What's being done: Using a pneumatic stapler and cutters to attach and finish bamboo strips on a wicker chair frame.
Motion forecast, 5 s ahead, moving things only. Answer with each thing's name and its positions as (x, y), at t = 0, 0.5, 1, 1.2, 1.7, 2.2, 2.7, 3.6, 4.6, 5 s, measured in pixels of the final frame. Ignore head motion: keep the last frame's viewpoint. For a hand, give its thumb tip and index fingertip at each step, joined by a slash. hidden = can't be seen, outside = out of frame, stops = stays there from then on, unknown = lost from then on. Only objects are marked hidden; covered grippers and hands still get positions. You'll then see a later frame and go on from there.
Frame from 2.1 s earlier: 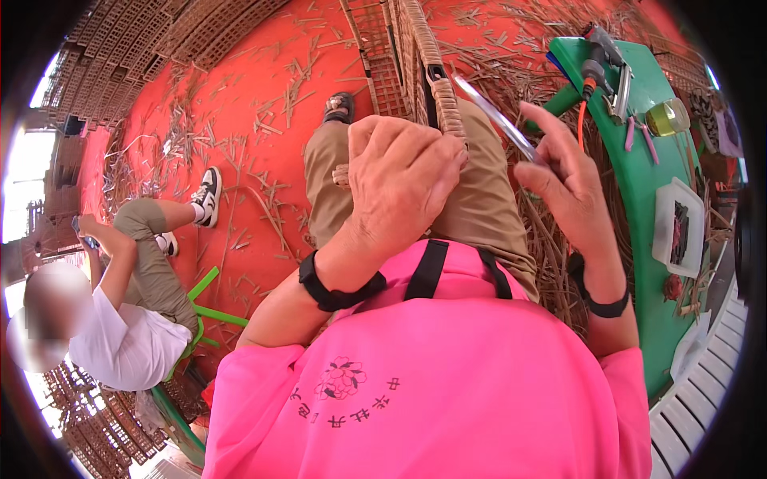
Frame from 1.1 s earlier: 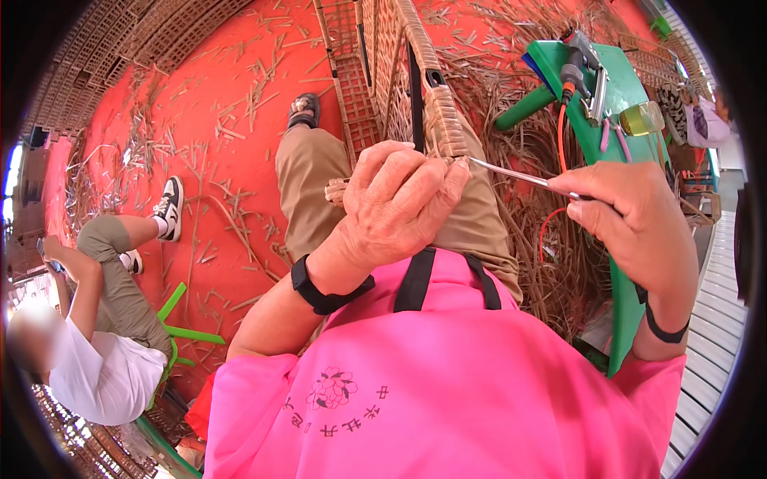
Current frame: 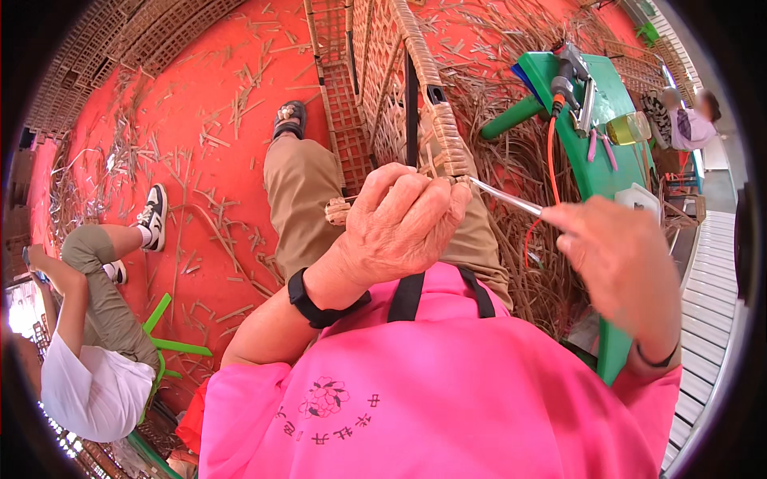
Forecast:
woven wicker frame: (383, 86) (383, 87) (383, 87) (383, 85) (379, 79) (375, 79) (370, 79) (365, 82) (356, 28) (358, 8)
curved metal weaving tool: (523, 205) (521, 211) (513, 219) (503, 220) (503, 213) (505, 195) (514, 188) (502, 194) (476, 191) (483, 191)
right hand: (565, 238)/(551, 208) (560, 258)/(550, 225) (543, 272)/(536, 240) (525, 271)/(524, 235) (528, 260)/(523, 225) (535, 244)/(523, 211) (551, 222)/(530, 195) (524, 247)/(514, 210) (491, 234)/(485, 199) (486, 225)/(488, 189)

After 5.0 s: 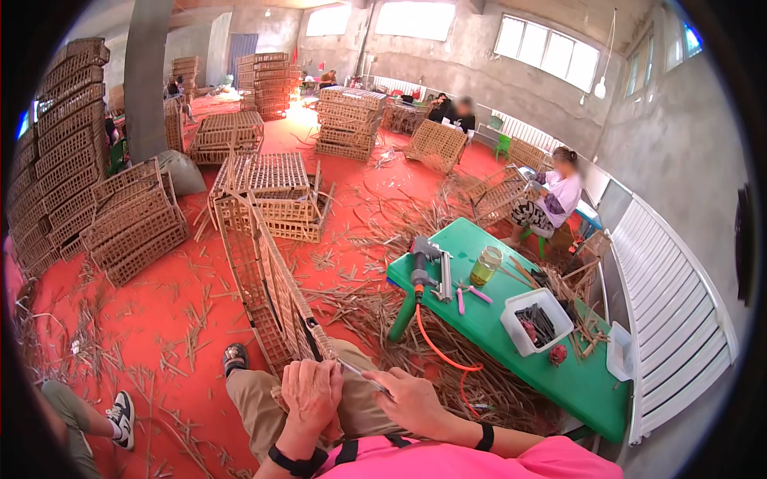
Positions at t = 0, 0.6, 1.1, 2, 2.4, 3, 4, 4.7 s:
woven wicker frame: (268, 287) (265, 288) (266, 295) (270, 280) (276, 282) (278, 278) (290, 318) (294, 316)
curved metal weaving tool: (366, 376) (366, 379) (372, 377) (366, 383) (353, 386) (355, 387) (362, 387) (370, 362)
left hand: (335, 369)/(331, 369) (336, 369)/(333, 368) (343, 368)/(338, 367) (330, 362)/(325, 363) (322, 366)/(316, 369) (327, 366)/(321, 369) stops
right hand: (377, 395)/(368, 374) (377, 396)/(369, 375) (383, 394)/(374, 376) (371, 403)/(368, 373) (374, 415)/(366, 389) (373, 412)/(364, 390) (384, 413)/(366, 384) (398, 377)/(373, 365)

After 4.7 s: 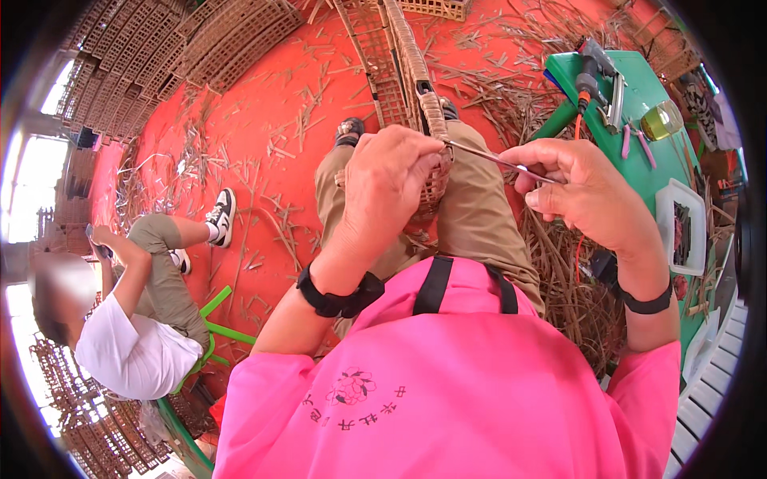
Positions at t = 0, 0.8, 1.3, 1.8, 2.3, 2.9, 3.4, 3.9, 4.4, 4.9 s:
woven wicker frame: (401, 72) (417, 87) (417, 77) (418, 78) (421, 78) (424, 74) (424, 74) (427, 75) (420, 72) (397, 67)
curved metal weaving tool: (503, 162) (507, 154) (504, 158) (485, 181) (495, 175) (493, 171) (495, 176) (501, 180) (484, 175) (473, 179)
left hand: (432, 158)/(433, 147) (429, 137)/(429, 143) (424, 148)/(412, 137) (443, 160)/(427, 138) (438, 163)/(432, 140) (442, 166)/(425, 149) (436, 159)/(420, 147) (437, 160)/(421, 148) (444, 168)/(430, 150) (439, 158)/(427, 132)
right hand: (536, 201)/(505, 168) (544, 186)/(502, 152) (533, 193)/(502, 159) (505, 227)/(493, 185) (523, 214)/(500, 177) (529, 210)/(501, 177) (531, 209)/(499, 180) (530, 207)/(495, 183) (519, 222)/(509, 189) (506, 228)/(496, 188)

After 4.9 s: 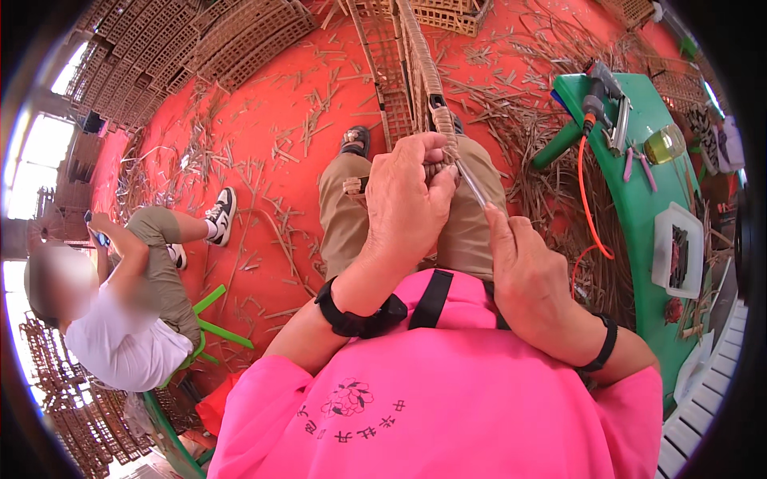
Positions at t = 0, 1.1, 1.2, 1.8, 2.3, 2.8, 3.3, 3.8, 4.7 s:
curved metal weaving tool: (478, 194) (502, 176) (502, 176) (500, 177) (503, 175) (512, 170) (517, 175) (481, 193) (512, 176)
left hand: (446, 171)/(435, 144) (450, 143)/(445, 123) (453, 140)/(445, 123) (448, 158)/(443, 148) (453, 172)/(446, 151) (447, 173)/(442, 154) (447, 184)/(451, 167) (439, 181)/(443, 162) (451, 181)/(463, 161)
right hand: (507, 243)/(500, 203) (523, 206)/(511, 180) (521, 204)/(510, 178) (523, 205)/(515, 178) (528, 199)/(520, 176) (535, 190)/(524, 178) (543, 195)/(527, 181) (502, 246)/(497, 206) (546, 208)/(526, 186)

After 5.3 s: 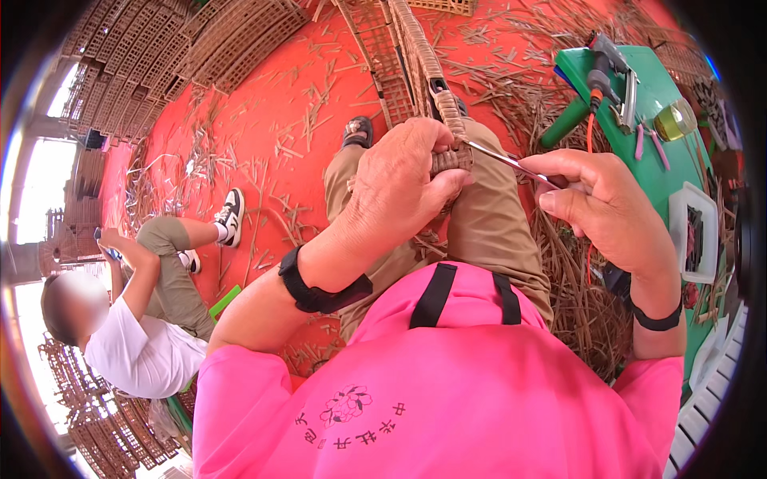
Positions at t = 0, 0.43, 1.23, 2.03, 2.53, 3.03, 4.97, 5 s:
woven wicker frame: (410, 72) (408, 73) (412, 74) (394, 83) (386, 88) (385, 90) (386, 86) (383, 82)
curved metal weaving tool: (515, 165) (506, 201) (475, 127) (520, 171) (506, 181) (499, 184) (550, 210) (552, 208)
left hand: (464, 180)/(444, 144) (473, 177)/(445, 142) (452, 192)/(443, 153) (476, 177)/(455, 155) (477, 177)/(456, 156) (476, 176)/(458, 156) (479, 145)/(446, 139) (477, 143)/(443, 140)
right hand: (550, 201)/(530, 175) (551, 253)/(535, 216) (454, 186)/(472, 140) (577, 214)/(560, 164) (567, 215)/(543, 175) (561, 222)/(536, 178) (574, 238)/(578, 195) (572, 237)/(576, 196)

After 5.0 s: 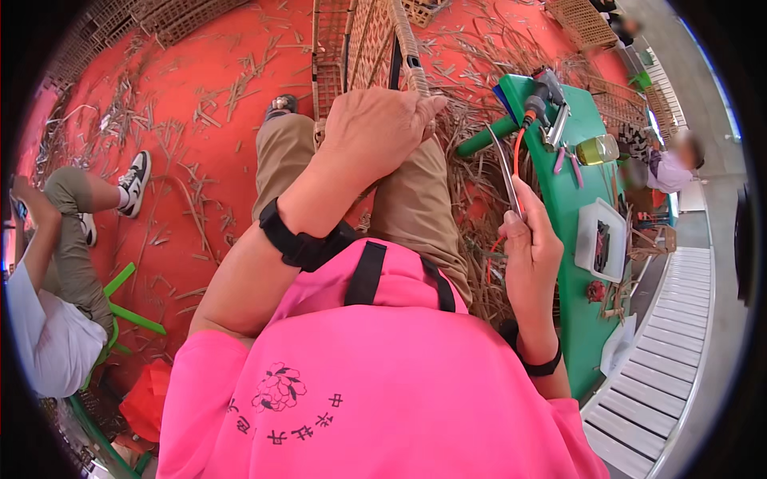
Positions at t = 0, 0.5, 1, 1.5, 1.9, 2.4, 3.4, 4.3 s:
woven wicker frame: (372, 54) (394, 34) (391, 21) (389, 17) (386, 17) (380, 15) (390, 14) (380, 14)
curved metal weaving tool: (508, 180) (548, 191) (576, 197) (604, 198) stops
left hand: (439, 125)/(405, 118) (409, 158)/(392, 134) (404, 165)/(375, 150) (412, 154)/(383, 141) (410, 154)/(377, 141) (410, 158)/(379, 144) stops
right hand: (511, 215)/(515, 183) (545, 205)/(545, 198) (559, 197)/(570, 203) (553, 197)/(580, 197) (409, 221)/(439, 185) (397, 226)/(428, 188) (472, 177)/(468, 157) unknown

